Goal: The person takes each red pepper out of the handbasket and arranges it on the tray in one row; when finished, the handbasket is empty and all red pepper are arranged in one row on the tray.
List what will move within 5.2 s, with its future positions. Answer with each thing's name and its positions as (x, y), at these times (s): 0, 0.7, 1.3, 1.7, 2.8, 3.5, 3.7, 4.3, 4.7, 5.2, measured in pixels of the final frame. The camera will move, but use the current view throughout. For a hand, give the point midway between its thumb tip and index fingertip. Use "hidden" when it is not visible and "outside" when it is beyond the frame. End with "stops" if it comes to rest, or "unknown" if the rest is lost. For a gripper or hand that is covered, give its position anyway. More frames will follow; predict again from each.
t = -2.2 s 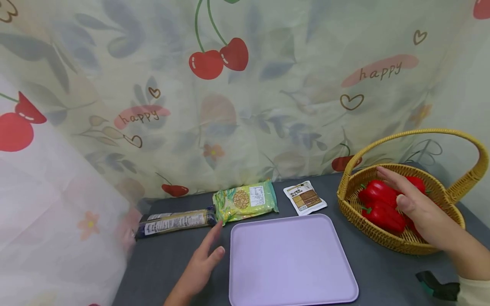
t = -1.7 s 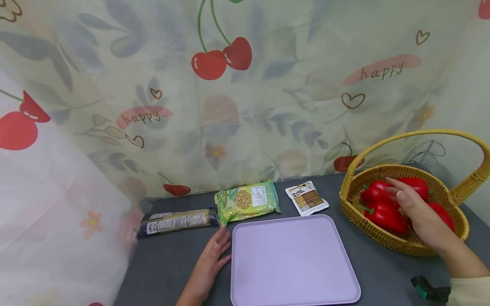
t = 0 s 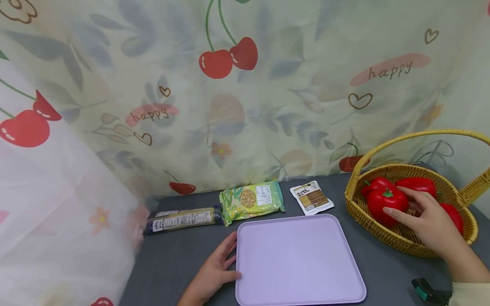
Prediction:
red bell pepper: (387, 205) (379, 195) (336, 207) (306, 220) (266, 235) (255, 225) (252, 223) (245, 223) stops
right hand: (385, 196) (377, 191) (336, 206) (304, 218) (267, 231) (257, 221) (254, 218) (249, 217) stops

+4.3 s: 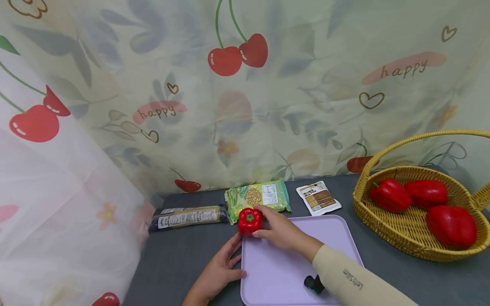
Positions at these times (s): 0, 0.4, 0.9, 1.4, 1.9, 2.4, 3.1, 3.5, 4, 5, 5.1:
right hand: (254, 217) (254, 217) (253, 219) (253, 219) (260, 213) (277, 206) (324, 187) (359, 178) (391, 173) (417, 172) (419, 173)

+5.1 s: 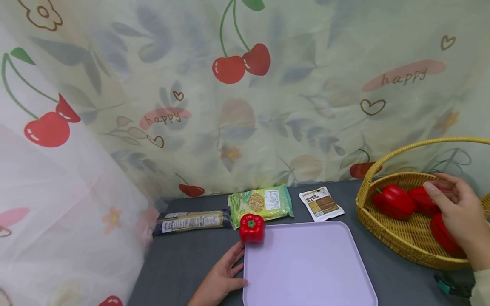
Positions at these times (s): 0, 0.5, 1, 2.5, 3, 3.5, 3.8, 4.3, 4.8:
red bell pepper: (445, 234) (445, 234) (437, 239) (407, 228) (410, 225) (403, 204) (386, 205) (340, 218) (313, 229)
right hand: (422, 179) (425, 187) (409, 210) (396, 226) (403, 217) (401, 199) (383, 199) (338, 214) (310, 225)

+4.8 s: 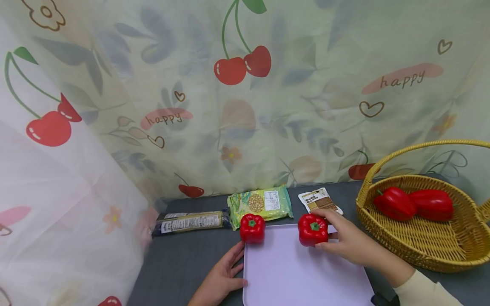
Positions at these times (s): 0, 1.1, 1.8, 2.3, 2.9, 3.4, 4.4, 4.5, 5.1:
red bell pepper: (313, 229) (286, 225) (277, 225) stops
right hand: (310, 226) (284, 219) (275, 220) (288, 214) (325, 200) (362, 191) (417, 185) (417, 187) (433, 187)

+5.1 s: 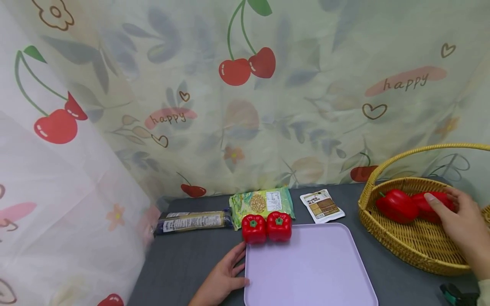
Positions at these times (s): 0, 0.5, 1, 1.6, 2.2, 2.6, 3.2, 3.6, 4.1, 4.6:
red bell pepper: (433, 206) (425, 203) (415, 203) (413, 206) (413, 209) (413, 209) (411, 213) (418, 205) (422, 202) (409, 197)
right hand: (435, 190) (421, 203) (414, 207) (411, 206) (408, 206) (409, 206) (405, 209) (411, 200) (413, 194) (399, 191)

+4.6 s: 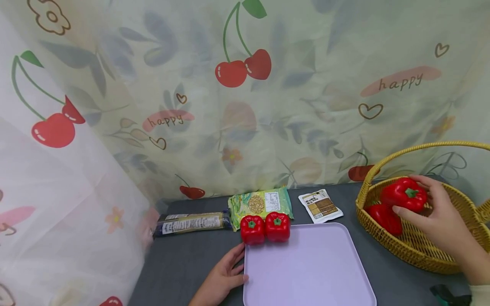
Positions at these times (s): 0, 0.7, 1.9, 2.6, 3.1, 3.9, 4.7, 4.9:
red bell pepper: (405, 196) (340, 213) (304, 228) stops
right hand: (396, 190) (338, 212) (301, 224) (300, 221) (308, 209) (353, 185) (391, 177) (397, 180)

